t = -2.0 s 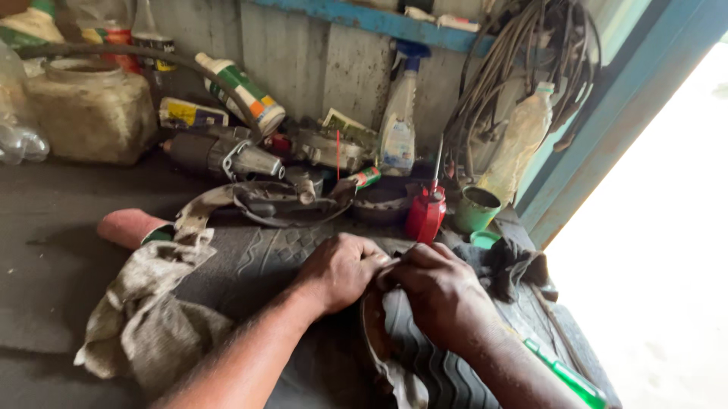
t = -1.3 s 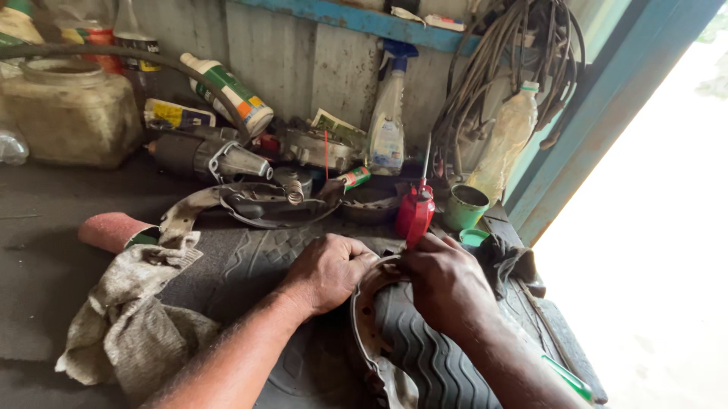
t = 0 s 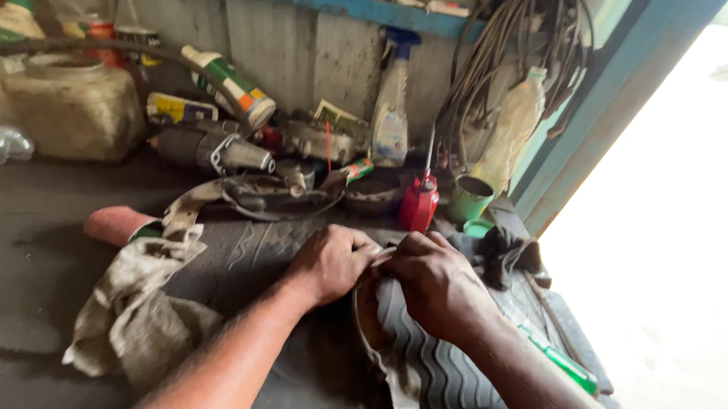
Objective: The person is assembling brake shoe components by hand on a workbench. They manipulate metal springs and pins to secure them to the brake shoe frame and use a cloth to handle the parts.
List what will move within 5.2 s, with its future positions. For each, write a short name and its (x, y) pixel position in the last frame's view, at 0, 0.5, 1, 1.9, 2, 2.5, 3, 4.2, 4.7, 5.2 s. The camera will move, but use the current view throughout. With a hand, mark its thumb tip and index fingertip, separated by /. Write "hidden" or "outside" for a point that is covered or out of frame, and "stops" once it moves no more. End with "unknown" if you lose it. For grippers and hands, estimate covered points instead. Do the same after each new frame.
small folded piece of sandpaper: hidden hidden hidden (413, 279) (413, 263) (405, 258) (398, 275) hidden hidden hidden
right hand: (402, 283)/(375, 271) (435, 278)/(406, 259) (423, 288)/(399, 276) (407, 261)/(405, 255) (406, 266)/(423, 254) (400, 257)/(405, 254) (393, 290)/(382, 258) (378, 297)/(374, 287) (387, 329)/(359, 310) (386, 330)/(357, 319)

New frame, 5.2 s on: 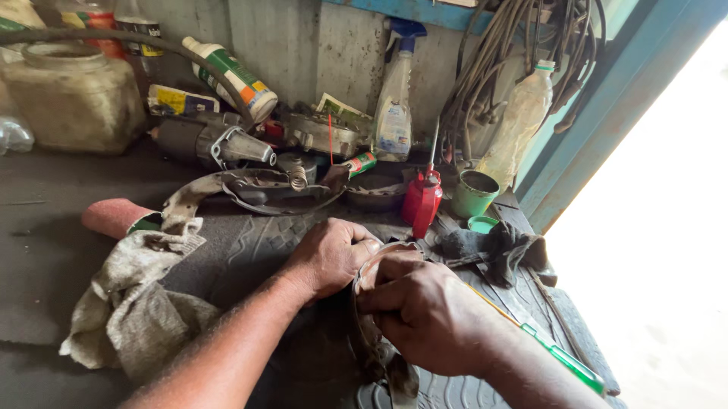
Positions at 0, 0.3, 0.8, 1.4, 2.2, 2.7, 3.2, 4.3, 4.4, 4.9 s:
left hand: (378, 247)/(375, 260) (379, 247)/(378, 252) (377, 246)/(377, 249) stops
right hand: (387, 326)/(357, 315) (392, 308)/(385, 304) (378, 336)/(385, 316) (389, 340)/(391, 325) (386, 332)/(391, 308) (395, 328)/(398, 306) (385, 331)/(388, 315) (392, 337)/(394, 306) (395, 340)/(407, 325) (380, 331)/(390, 307)

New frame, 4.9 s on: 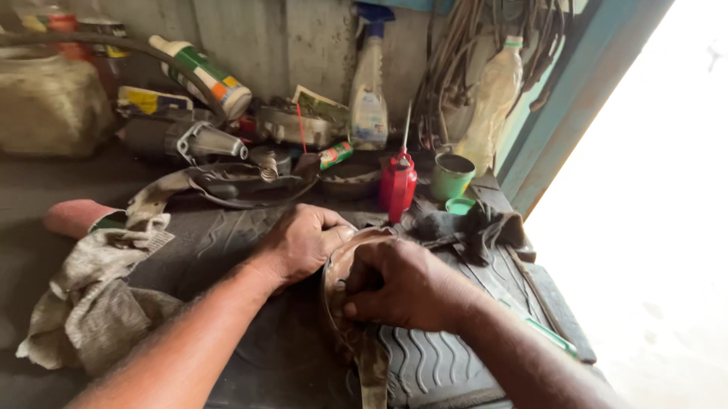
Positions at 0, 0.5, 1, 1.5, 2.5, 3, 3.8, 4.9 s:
left hand: (355, 230)/(357, 232) (352, 231)/(351, 234) (353, 229)/(354, 232) (354, 232)/(354, 234) (354, 232)/(349, 245) (354, 231)/(344, 252) (356, 232)/(355, 234) (356, 234)/(354, 235)
right hand: (351, 311)/(361, 288) (364, 309)/(383, 289) (358, 265)/(372, 251) (360, 307)/(358, 291) (346, 277)/(357, 268) (352, 260)/(367, 258) (380, 248)/(375, 241) (386, 274)/(358, 245)

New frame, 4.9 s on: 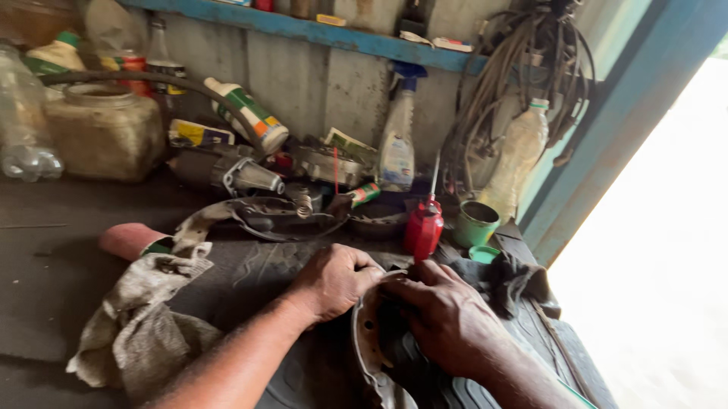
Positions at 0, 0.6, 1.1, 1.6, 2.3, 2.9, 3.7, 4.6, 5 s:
small folded piece of sandpaper: hidden (423, 262) (429, 269) (410, 281) hidden hidden (379, 296) (388, 278) (382, 271)
left hand: (381, 273)/(377, 274) (380, 275)/(376, 279) (381, 275)/(377, 279) (384, 274)/(377, 280) (384, 275)/(377, 279) (384, 275)/(379, 276) (376, 267)/(379, 272) (372, 269)/(376, 269) (366, 271)/(376, 263)
right hand: (409, 317)/(384, 285) (424, 269)/(416, 264) (423, 273)/(411, 263) (420, 297)/(412, 268) (407, 307)/(395, 291) (389, 315)/(380, 300) (391, 309)/(378, 294) (398, 287)/(395, 278) (396, 293)/(383, 276)

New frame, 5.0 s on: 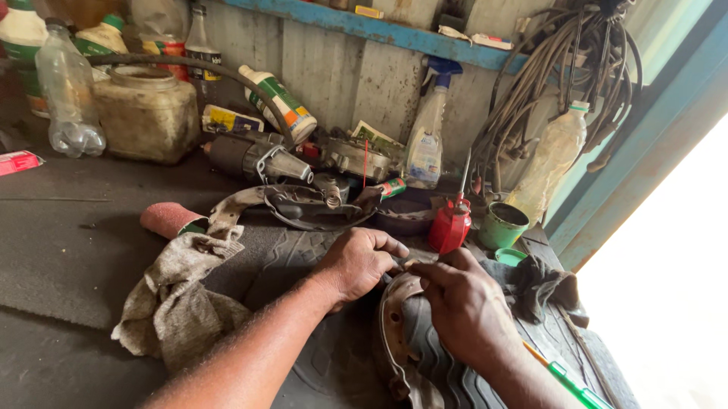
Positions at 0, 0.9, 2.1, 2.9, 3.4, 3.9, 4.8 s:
curved metal brake shoe with lever: (392, 323) (393, 328) (391, 321) (392, 320) (389, 303) (379, 291) (377, 308)
small folded piece of sandpaper: (411, 266) (390, 292) (431, 268) (428, 262) hidden hidden (378, 262)
left hand: (393, 266)/(403, 259) (393, 265)/(404, 259) (390, 264)/(403, 258) (389, 261)/(403, 255) (392, 242)/(401, 236) (394, 243)/(390, 241) (356, 252)/(361, 253)
right hand: (424, 289)/(412, 271) (411, 307)/(387, 285) (442, 283)/(431, 262) (437, 275)/(431, 262) (421, 262)/(409, 246) (396, 275)/(381, 258) (396, 278)/(386, 262)

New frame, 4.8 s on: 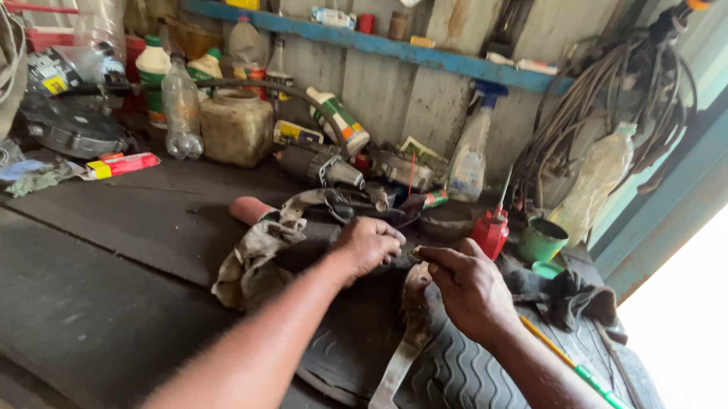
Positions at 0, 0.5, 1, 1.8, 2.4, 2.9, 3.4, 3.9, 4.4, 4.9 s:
curved metal brake shoe with lever: (415, 298) (412, 300) (407, 316) (405, 315) (400, 312) (399, 313) (404, 303) stops
small folded piece of sandpaper: (417, 252) (408, 261) (391, 287) (392, 298) (384, 296) (384, 292) (398, 275) (394, 275) (386, 292) (392, 276)
left hand: (398, 245)/(402, 247) (391, 261)/(412, 254) (389, 260)/(416, 254) (406, 257)/(415, 257) (415, 259)/(414, 258) (415, 260)/(413, 257) (418, 257)/(412, 264) (414, 256)/(413, 260) stops
right hand: (434, 268)/(425, 253) (431, 282)/(411, 259) (414, 300)/(391, 283) (417, 313)/(391, 296) (415, 311)/(388, 302) (413, 311)/(388, 297) (422, 295)/(398, 278) (417, 298)/(397, 283) (414, 309)/(388, 296) (420, 295)/(395, 278)

